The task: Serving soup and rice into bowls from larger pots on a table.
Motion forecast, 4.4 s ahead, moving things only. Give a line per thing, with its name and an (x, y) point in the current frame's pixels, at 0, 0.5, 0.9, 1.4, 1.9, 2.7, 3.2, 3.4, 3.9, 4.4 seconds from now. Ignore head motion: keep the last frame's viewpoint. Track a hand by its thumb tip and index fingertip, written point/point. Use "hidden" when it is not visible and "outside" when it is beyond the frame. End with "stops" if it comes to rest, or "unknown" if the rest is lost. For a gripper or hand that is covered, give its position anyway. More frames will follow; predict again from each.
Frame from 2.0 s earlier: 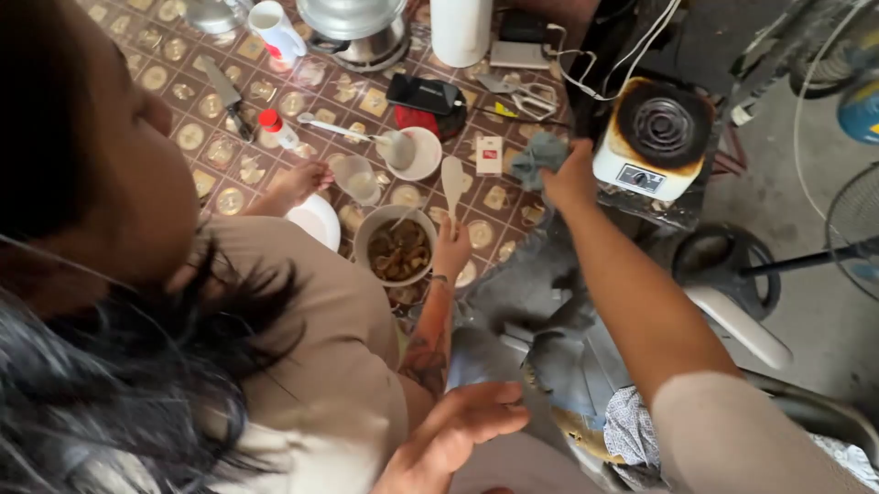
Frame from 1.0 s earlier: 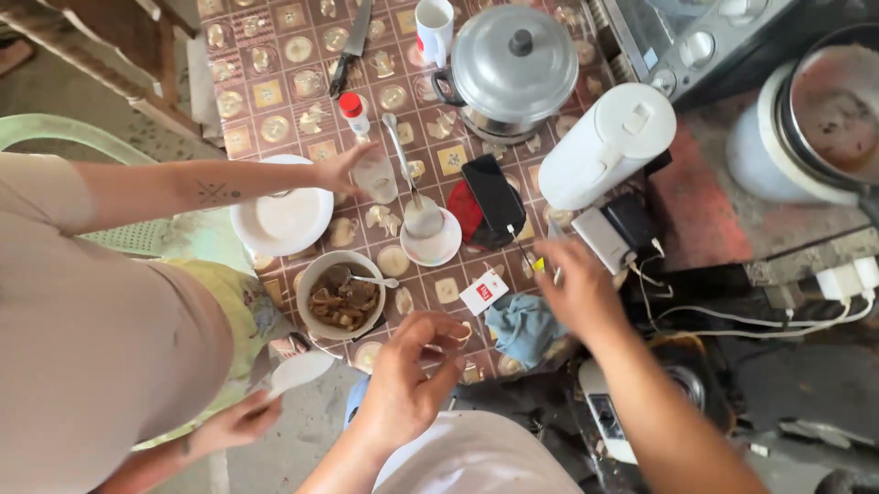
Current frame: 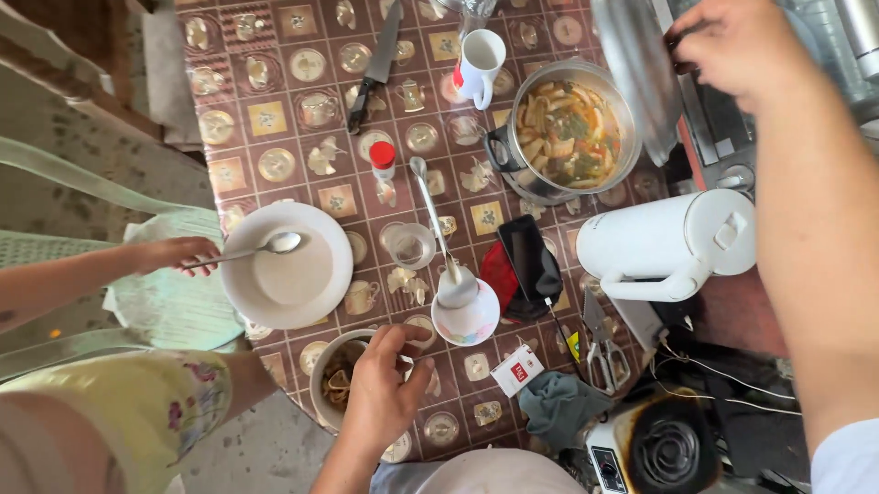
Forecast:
aluminium pot lid with black knob: (640, 71) (578, 77) (463, 49) (425, 72) (454, 95) stops
metal serving ladle: (444, 244) (444, 244) (444, 244) (444, 244) (457, 234) (540, 333) (674, 133) (633, 140) (599, 163) (616, 168)
white floral cup with handle: (466, 312) (466, 312) (466, 312) (466, 312) (466, 312) (466, 312) (466, 312) (466, 312) (482, 326) (511, 249)
left hand: (428, 363)/(422, 338) (420, 351)/(416, 328) (389, 344)/(385, 321) (363, 343)/(357, 325) (423, 283)/(396, 228) (426, 278)/(398, 249) (462, 320)/(452, 301) (458, 322)/(451, 301) (460, 314)/(468, 290) (490, 264)/(481, 235)
right hand: (684, 53)/(671, 35) (593, 52)/(591, 37) (459, 34)/(451, 24) (421, 73)/(413, 56) (468, 216)/(446, 208) (573, 293)/(558, 283) (756, 189)/(749, 162) (721, 169)/(709, 164) (648, 187)/(651, 178) (677, 196)/(653, 195)

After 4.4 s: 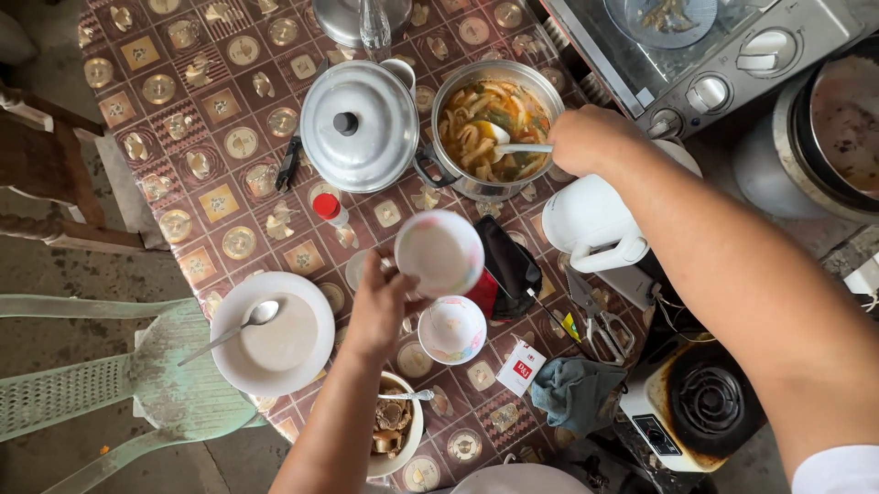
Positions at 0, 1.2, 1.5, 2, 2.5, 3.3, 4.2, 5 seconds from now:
metal serving ladle: (519, 147) (560, 86) (550, 90) (539, 117) (534, 106) (507, 98) (550, 70) (536, 115)
white floral cup with handle: (438, 254) (456, 145) (449, 149) (443, 146) (455, 144) (440, 142) (429, 143) (453, 142)
left hand: (413, 276)/(403, 250) (443, 169)/(428, 151) (432, 174)/(418, 156) (428, 171)/(411, 154) (439, 166)/(423, 150) (418, 167)/(408, 151) (407, 170)/(395, 152) (436, 167)/(421, 150)
right hand: (573, 157)/(557, 161) (635, 100)/(605, 90) (598, 96)/(594, 97) (599, 114)/(581, 120) (612, 99)/(594, 101) (552, 100)/(541, 100) (626, 74)/(596, 69) (589, 107)/(578, 111)

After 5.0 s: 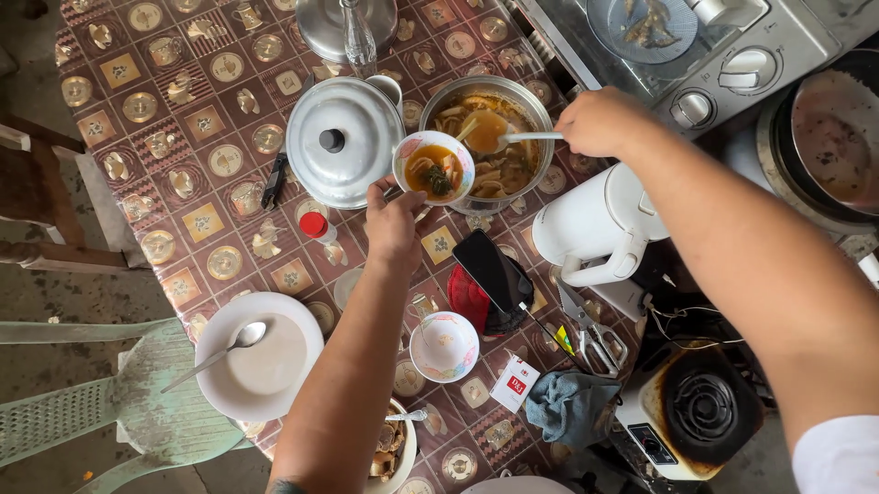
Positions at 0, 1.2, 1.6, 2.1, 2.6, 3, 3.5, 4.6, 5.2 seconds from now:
metal serving ladle: (516, 137) (524, 116) (509, 147) (502, 156) (491, 155) (497, 138) (513, 111) (509, 106) (506, 147)
white floral cup with handle: (434, 167) (418, 169) (404, 175) (398, 172) (392, 171) (401, 176) (439, 171) (411, 190) (413, 193)
left hand: (418, 195)/(402, 177) (398, 197)/(385, 178) (383, 205)/(369, 185) (379, 204)/(364, 185) (376, 204)/(360, 186) (385, 203)/(368, 188) (423, 195)/(408, 179) (391, 218)/(378, 198) (393, 219)/(380, 205)
right hand: (568, 132)/(557, 135) (588, 118)/(579, 122) (550, 146)/(549, 144) (553, 146)/(536, 150) (535, 163)/(519, 155) (553, 128)/(537, 132) (599, 97)/(571, 102) (561, 116)/(563, 122) (561, 150)/(542, 146)

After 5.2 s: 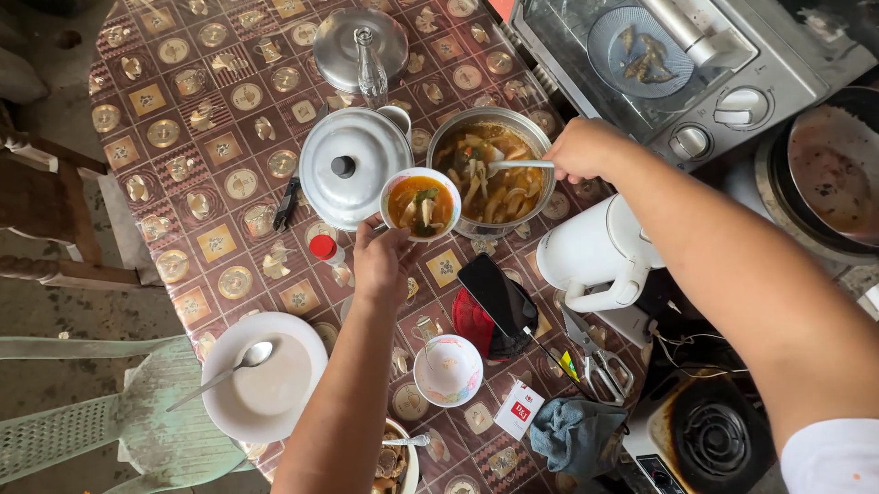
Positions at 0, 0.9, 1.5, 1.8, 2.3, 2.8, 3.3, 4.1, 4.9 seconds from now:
metal serving ladle: (510, 165) (506, 178) (518, 262) (521, 348) (515, 447) (517, 455) (543, 256) (525, 332) outside
white floral cup with handle: (420, 204) (450, 201) (455, 271) (450, 368) (460, 469) (458, 470) (481, 465) stops
white floral cup with handle: (448, 370) (448, 370) (448, 370) (448, 370) (448, 370) (448, 370) (448, 370) (442, 369) outside
left hand: (400, 229)/(388, 216) (435, 227)/(422, 210) (437, 306)/(418, 284) (436, 408)/(414, 381) outside/(434, 479) outside/(434, 473) (414, 414)/(404, 390) (420, 355)/(413, 347) outside
right hand: (562, 168)/(544, 164) (584, 168)/(559, 167) (630, 291)/(595, 271) (619, 371)/(593, 354) (589, 464)/(566, 449) (588, 466)/(566, 456) (641, 302)/(614, 275) (587, 401)/(571, 371) outside

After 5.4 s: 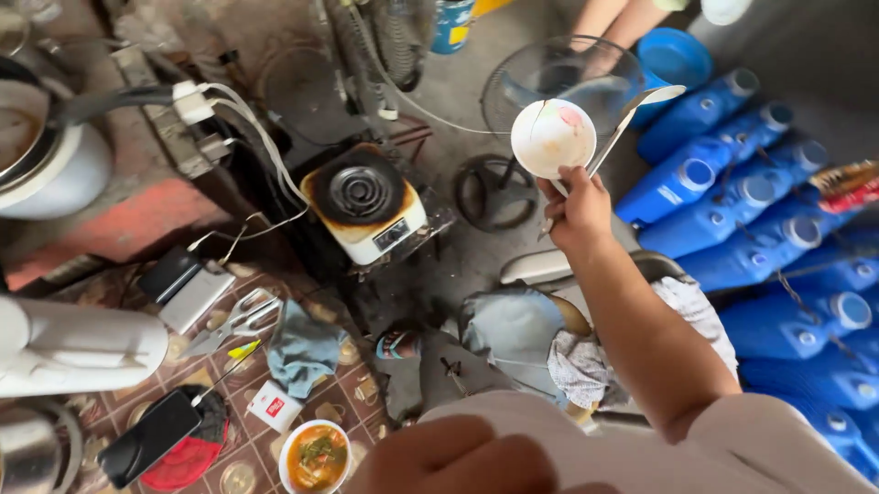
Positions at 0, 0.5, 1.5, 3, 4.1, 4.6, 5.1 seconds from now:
metal serving ladle: (611, 141) (558, 162) outside (377, 319) outside outside outside
white floral cup with handle: (554, 139) (500, 182) outside hidden outside stops
left hand: (569, 410)/(576, 338) (467, 371)/(502, 309) outside (276, 463)/(242, 448) outside outside outside
right hand: (566, 172)/(569, 168) (525, 206)/(523, 198) outside (417, 351)/(413, 340) outside outside outside

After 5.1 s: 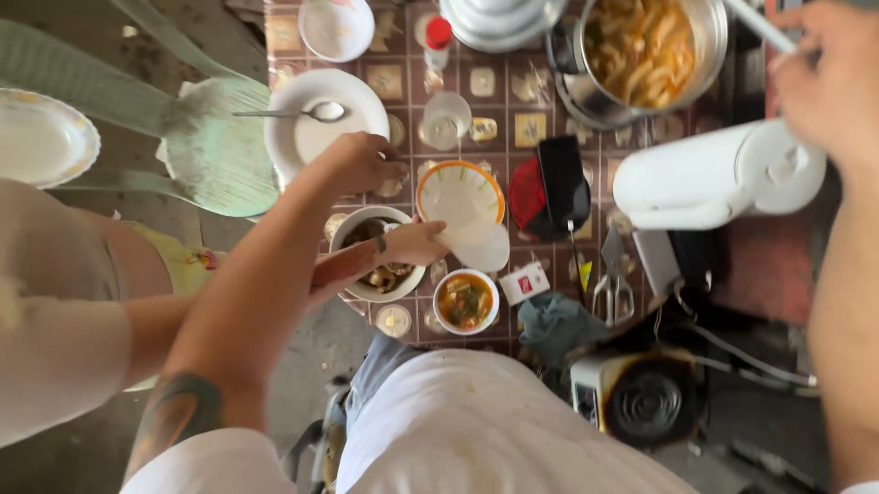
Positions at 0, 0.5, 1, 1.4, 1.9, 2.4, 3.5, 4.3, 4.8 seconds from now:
metal serving ladle: (755, 22) (725, 16) (649, 58) (632, 115) (650, 113) (715, 76) (700, 66) (652, 108) (638, 95)
orange-rimmed bowl: (460, 200) (468, 220) (528, 205) (541, 102) (545, 54) (591, 45) (548, 27) (538, 59) (539, 58)
left hand: (400, 174)/(390, 158) (438, 207)/(434, 196) (489, 212)/(488, 187) (511, 136)/(498, 117) (522, 86)/(487, 72) (583, 68)/(537, 49) (509, 66)/(513, 45) (496, 100)/(500, 80) (500, 99)/(500, 83)
right hand: (778, 65)/(777, 39) (795, 65)/(786, 45) (702, 95)/(696, 92) (678, 125)/(662, 129) (710, 126)/(680, 127) (790, 100)/(758, 102) (742, 113)/(727, 104) (713, 115)/(688, 121) (707, 108)/(680, 112)

